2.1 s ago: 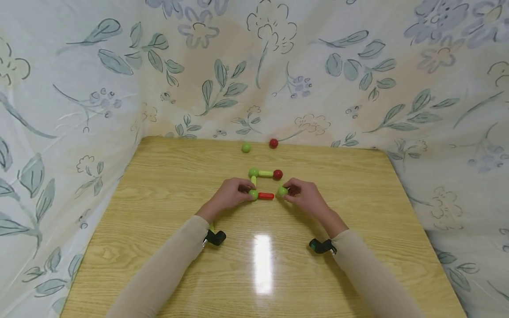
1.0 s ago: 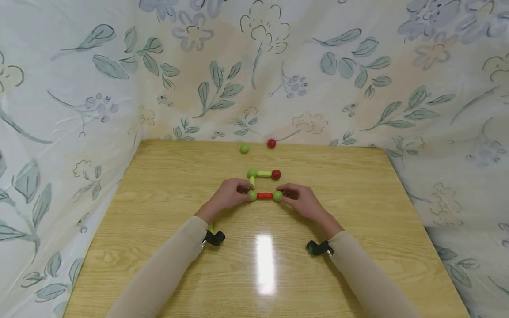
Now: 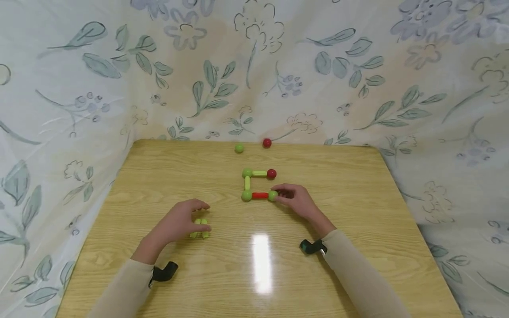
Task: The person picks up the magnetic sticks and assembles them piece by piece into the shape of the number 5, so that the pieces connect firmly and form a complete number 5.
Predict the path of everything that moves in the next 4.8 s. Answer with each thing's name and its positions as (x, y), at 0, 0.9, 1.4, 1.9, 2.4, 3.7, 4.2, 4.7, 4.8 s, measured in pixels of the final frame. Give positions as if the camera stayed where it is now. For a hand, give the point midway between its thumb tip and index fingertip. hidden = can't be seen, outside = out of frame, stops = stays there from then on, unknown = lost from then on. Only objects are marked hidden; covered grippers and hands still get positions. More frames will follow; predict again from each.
yellow-green magnetic stick: (204, 228) (206, 227) (231, 229) (257, 222) (271, 213) (274, 208) stops
left hand: (212, 218) (209, 229) (234, 231) (260, 224) (273, 214) (276, 209) (278, 212) stops

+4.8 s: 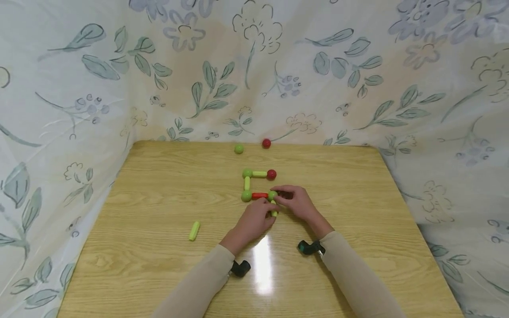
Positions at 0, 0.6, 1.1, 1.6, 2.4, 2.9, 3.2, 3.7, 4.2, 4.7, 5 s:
green magnetic ball: (239, 148) (239, 148) (239, 148) (239, 150) (238, 154) (238, 156) (239, 159) (248, 175) (258, 202) (269, 220) (271, 224)
left hand: (280, 215) (279, 215) (250, 168) (239, 152) (240, 154) (241, 157) (242, 160) (250, 177) (261, 204) (273, 223) (274, 227)

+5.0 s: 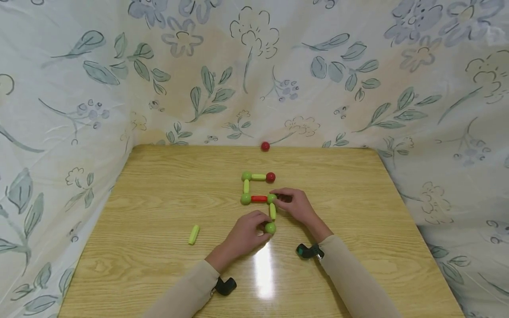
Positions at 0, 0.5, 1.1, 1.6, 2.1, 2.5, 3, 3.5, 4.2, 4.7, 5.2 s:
yellow-green magnetic stick: (194, 234) (194, 234) (194, 234) (194, 234) (194, 234) (193, 237) (199, 235) (226, 231) (248, 229) (255, 228) (260, 228)
left hand: (273, 231) (274, 231) (273, 229) (254, 217) (193, 230) (192, 241) (200, 239) (227, 234) (250, 231) (258, 230) (260, 230)
right hand: (273, 198) (273, 198) (273, 198) (279, 193) (286, 218) (278, 231) stops

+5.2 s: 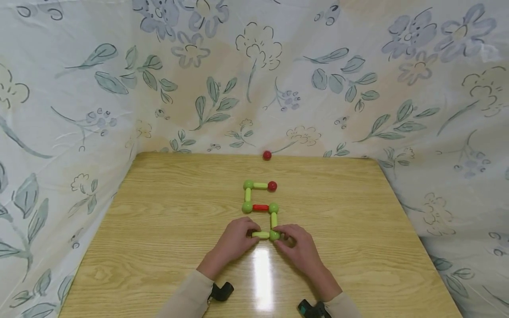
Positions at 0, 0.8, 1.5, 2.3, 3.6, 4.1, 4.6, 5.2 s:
red magnetic ball: (266, 155) (266, 155) (266, 155) (268, 155) (262, 163) (259, 163) (247, 170) (241, 182)
left hand: (261, 237) (263, 235) (264, 171) (270, 157) (266, 163) (262, 164) (250, 170) (244, 183)

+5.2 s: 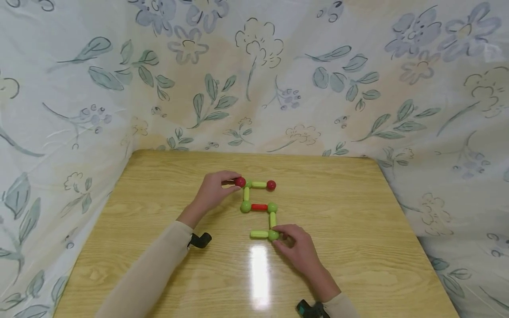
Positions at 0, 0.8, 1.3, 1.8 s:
red magnetic ball: (240, 182) (239, 216) (241, 230) (244, 235)
left hand: (243, 183) (242, 219) (244, 233) (246, 238)

